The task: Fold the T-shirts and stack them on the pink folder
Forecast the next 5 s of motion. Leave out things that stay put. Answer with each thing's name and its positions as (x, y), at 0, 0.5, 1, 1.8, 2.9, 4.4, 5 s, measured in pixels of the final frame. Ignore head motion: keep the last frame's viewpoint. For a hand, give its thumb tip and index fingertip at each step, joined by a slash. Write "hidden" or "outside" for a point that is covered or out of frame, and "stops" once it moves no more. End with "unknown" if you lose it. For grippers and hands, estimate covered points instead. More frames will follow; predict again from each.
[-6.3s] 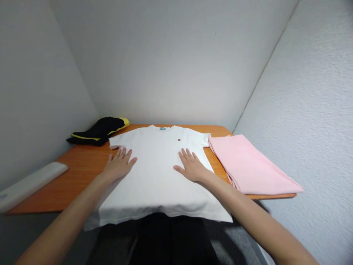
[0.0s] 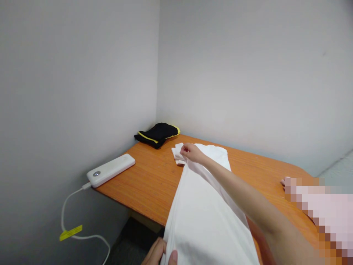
white T-shirt: (207, 206) (203, 208) (214, 211) (224, 210) (214, 195) (211, 187) (219, 192)
right hand: (182, 154)/(182, 155) (197, 156)/(200, 151) (211, 156)/(215, 151) (232, 198)/(230, 183) (216, 165)/(219, 158) (206, 159)/(212, 150) (198, 170)/(203, 161)

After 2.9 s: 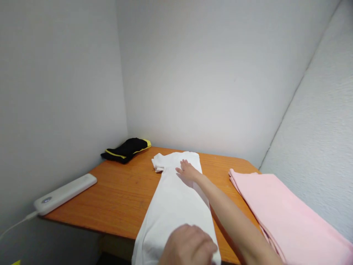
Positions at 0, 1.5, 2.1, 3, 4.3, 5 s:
white T-shirt: (176, 199) (175, 191) (180, 193) (177, 194) (179, 205) (182, 209)
right hand: (177, 170)/(181, 164) (168, 166)/(175, 158) (162, 178)/(168, 169) (174, 152)/(175, 154) (189, 198)/(193, 183) outside/(200, 228)

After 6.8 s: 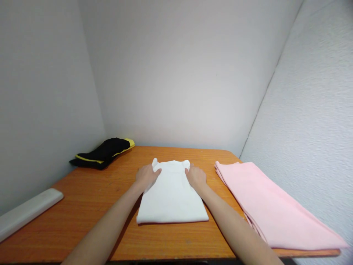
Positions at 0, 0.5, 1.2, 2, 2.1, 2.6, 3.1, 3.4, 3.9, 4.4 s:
white T-shirt: (173, 193) (169, 198) (166, 197) (175, 216) (176, 216) (180, 235) (182, 237) (192, 234) (277, 211) (288, 209)
left hand: (160, 169)/(153, 171) (168, 173)/(167, 163) (169, 178)/(169, 170) (161, 193)/(159, 185) (147, 211)/(145, 209) outside (175, 189)/(168, 183) (180, 190)/(175, 188) (236, 164)/(223, 158) (260, 172)/(255, 166)
right hand: (188, 169)/(192, 169) (173, 178)/(181, 167) (171, 184)/(178, 172) (238, 244)/(232, 230) (246, 256)/(240, 254) (241, 263)/outside outside outside (352, 249)/outside (329, 230)/(337, 231)

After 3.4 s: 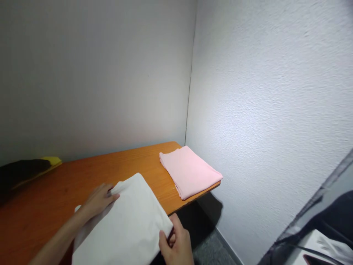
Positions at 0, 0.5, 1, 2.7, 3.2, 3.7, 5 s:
white T-shirt: (127, 225) (177, 176) (194, 173) (187, 173) stops
black T-shirt with heart print: (22, 172) (22, 172) (22, 172) (22, 172) (12, 181) (105, 188) (115, 199)
left hand: (117, 192)/(114, 192) (157, 152)/(150, 150) (183, 153)/(181, 150) (56, 176)/(50, 165) (4, 190)/outside (50, 194)/(63, 190) (28, 224)/(48, 205)
right hand: (159, 232)/(162, 230) (206, 179)/(210, 179) (213, 175)/(218, 173) unknown

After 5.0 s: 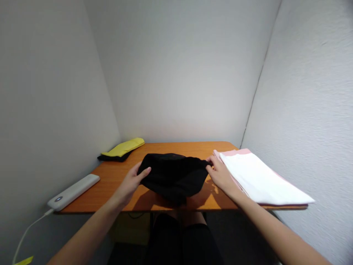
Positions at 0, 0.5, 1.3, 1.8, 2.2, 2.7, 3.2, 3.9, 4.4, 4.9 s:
black T-shirt with heart print: (175, 177) (184, 211) (174, 193) (176, 187) (176, 182) (172, 178) (176, 179) (179, 184) (189, 190) (177, 190)
left hand: (153, 169)/(154, 163) (111, 164)/(119, 158) (156, 166)/(156, 160) (158, 160)/(156, 154) (160, 160)/(159, 155) (171, 176)/(170, 167) (172, 176)/(173, 168) unknown
right hand: (207, 166)/(206, 167) (245, 158)/(243, 163) (189, 165)/(193, 157) unknown

